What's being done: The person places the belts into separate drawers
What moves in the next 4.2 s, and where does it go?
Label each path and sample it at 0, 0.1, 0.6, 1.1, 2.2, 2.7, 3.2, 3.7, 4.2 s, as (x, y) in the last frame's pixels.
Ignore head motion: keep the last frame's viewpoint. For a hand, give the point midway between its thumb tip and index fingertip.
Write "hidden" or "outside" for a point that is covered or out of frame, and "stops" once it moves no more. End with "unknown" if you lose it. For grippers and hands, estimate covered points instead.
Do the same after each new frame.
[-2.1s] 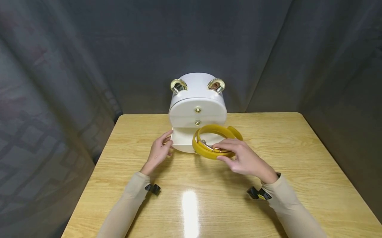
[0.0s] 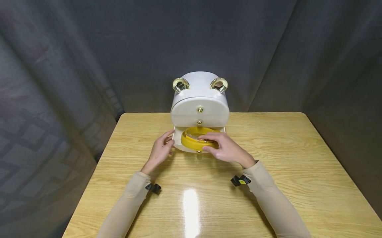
right hand: (202, 144) (202, 144) (202, 143) (202, 140) (198, 138) (197, 138) (198, 142) stops

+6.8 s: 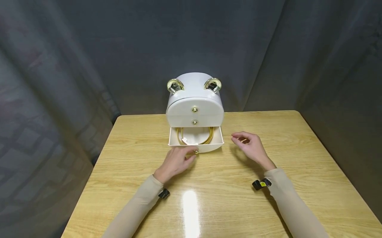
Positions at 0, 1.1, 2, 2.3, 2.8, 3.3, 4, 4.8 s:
white drawer with gold knob: (196, 141) (196, 139) (196, 136) (196, 136) (195, 135) (195, 135) stops
left hand: (199, 154) (199, 149) (199, 143) (199, 143) (198, 143) (198, 140) (198, 138) (198, 136)
right hand: (236, 137) (242, 144) (243, 147) (243, 148) (244, 149) (245, 149) stops

